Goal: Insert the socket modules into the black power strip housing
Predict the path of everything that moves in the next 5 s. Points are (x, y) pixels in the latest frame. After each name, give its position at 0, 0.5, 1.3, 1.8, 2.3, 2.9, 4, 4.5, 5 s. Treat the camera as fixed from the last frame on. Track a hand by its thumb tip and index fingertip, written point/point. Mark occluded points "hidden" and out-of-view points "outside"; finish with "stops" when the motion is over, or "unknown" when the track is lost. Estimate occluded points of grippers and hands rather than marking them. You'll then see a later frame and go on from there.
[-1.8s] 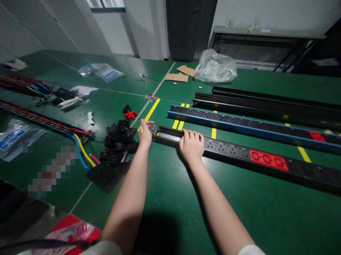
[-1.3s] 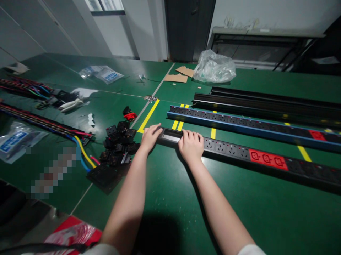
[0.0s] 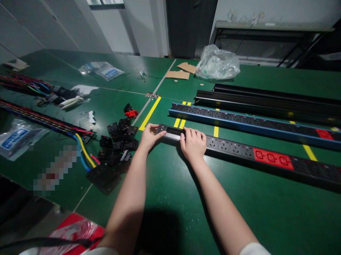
black socket module: (161, 130) (175, 134) hidden hidden hidden hidden hidden hidden hidden
left hand: (166, 133)/(159, 127) (171, 133)/(168, 135) (146, 130)/(141, 122) (151, 129)/(155, 123) (153, 125)/(147, 120) (149, 120)/(144, 119) (151, 123)/(151, 119) (141, 120)/(149, 119) (145, 120)/(153, 121)
right hand: (182, 135)/(184, 128) (181, 136)/(182, 126) (174, 141)/(177, 132) (177, 136)/(180, 130) (181, 134)/(182, 130) (184, 135)/(185, 131) (191, 137)/(193, 133) (196, 138)/(197, 133) (203, 140)/(201, 135)

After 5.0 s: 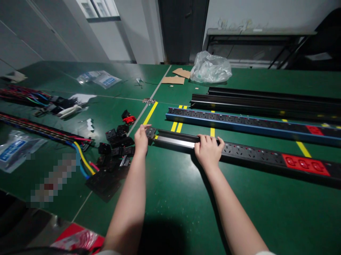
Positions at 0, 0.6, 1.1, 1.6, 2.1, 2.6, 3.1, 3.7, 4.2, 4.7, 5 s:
black socket module: (150, 133) (151, 134) (153, 133) (167, 137) (175, 138) hidden hidden hidden hidden hidden (195, 142)
pile of black socket modules: (117, 144) (117, 144) (117, 144) (117, 144) (117, 144) (117, 144) (117, 144) (116, 147) (124, 135) (133, 138) (137, 138)
left hand: (143, 125)/(151, 126) (143, 125)/(152, 128) (144, 126)/(153, 127) (164, 135)/(161, 139) (152, 128)/(157, 133) (150, 129)/(155, 132) (146, 134)/(134, 129) (146, 141)/(133, 137) (143, 135)/(135, 132) (129, 136)/(120, 139) (107, 118)/(101, 120)
right hand: (200, 142)/(198, 137) (199, 141)/(198, 137) (199, 141)/(199, 136) (198, 141)/(198, 137) (170, 149)/(168, 134) (189, 152)/(188, 143) (186, 153)/(187, 142) (188, 153)/(187, 141) (188, 153)/(187, 141) (181, 152)/(182, 140) (141, 173)/(146, 168)

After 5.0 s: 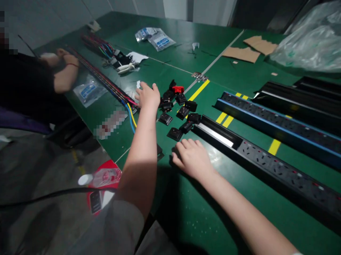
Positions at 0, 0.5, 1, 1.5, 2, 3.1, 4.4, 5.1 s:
pile of black socket modules: (175, 115) (182, 109) (193, 111) (188, 109) (187, 108) (183, 109) stops
red socket module: (178, 89) (185, 86) (203, 96) stops
left hand: (156, 84)/(150, 85) (175, 81)/(175, 87) (200, 93)/(196, 98) (191, 120)/(184, 113) (196, 124)/(196, 121) (192, 104)/(197, 106) (193, 103)/(194, 109) (193, 110)/(196, 107)
right hand: (175, 153)/(179, 150) (179, 138)/(179, 128) (215, 116)/(220, 101) (206, 121)/(210, 110) (223, 147)/(220, 140) (217, 151)/(222, 140) (248, 149)/(254, 146) (252, 151)/(254, 145)

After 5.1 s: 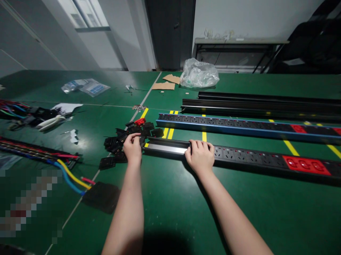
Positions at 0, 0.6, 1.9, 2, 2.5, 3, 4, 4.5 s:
black socket module: (141, 141) (142, 142) (157, 144) (163, 145) (163, 148) hidden hidden hidden
left hand: (137, 137)/(140, 134) (136, 135)/(143, 136) (159, 141)/(155, 142) (162, 141)/(158, 143) (135, 139)/(136, 136) (138, 141)/(135, 137) (133, 136)/(130, 133) (135, 133)/(134, 131)
right hand: (190, 148)/(190, 143) (189, 148)/(190, 142) (189, 148)/(190, 142) (189, 148)/(190, 142) (157, 164)/(153, 147) (179, 160)/(177, 151) (177, 158)/(178, 148) unknown

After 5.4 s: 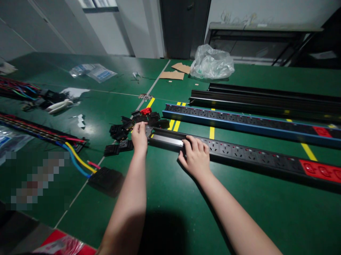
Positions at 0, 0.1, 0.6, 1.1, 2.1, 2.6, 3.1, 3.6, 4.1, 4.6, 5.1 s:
black socket module: (148, 131) (149, 132) (154, 134) (171, 138) hidden hidden hidden hidden hidden hidden hidden
black socket module: hidden hidden hidden hidden (166, 122) (140, 122) (144, 130) (146, 131) (150, 132) (149, 132) (147, 132)
left hand: (143, 123)/(148, 124) (142, 123)/(149, 124) (154, 128)/(149, 130) (145, 123)/(155, 129) (167, 123)/(162, 121) (139, 124)/(133, 125) (135, 123)/(141, 123) (137, 124)/(145, 123) (146, 126)/(148, 124) (144, 126)/(144, 122) (142, 125)/(145, 123)
right hand: (182, 151)/(184, 141) (182, 151)/(184, 141) (182, 151)/(183, 141) (174, 152)/(171, 136) stops

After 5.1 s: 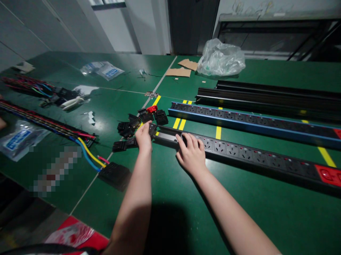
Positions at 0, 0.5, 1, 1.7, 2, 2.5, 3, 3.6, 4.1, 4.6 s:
black socket module: (152, 130) (153, 130) (154, 130) (157, 131) (159, 132) (173, 136) (176, 136) hidden hidden hidden
black socket module: hidden hidden hidden hidden hidden hidden (159, 116) (161, 115) (157, 112) (138, 129)
left hand: (148, 123)/(151, 121) (148, 124)/(152, 123) (149, 125)/(152, 123) (154, 125)/(156, 122) (162, 128)/(158, 123) (165, 128)/(170, 131) (154, 125)/(157, 122) (172, 123)/(159, 114) (164, 113)/(156, 109) (141, 125)/(136, 122)

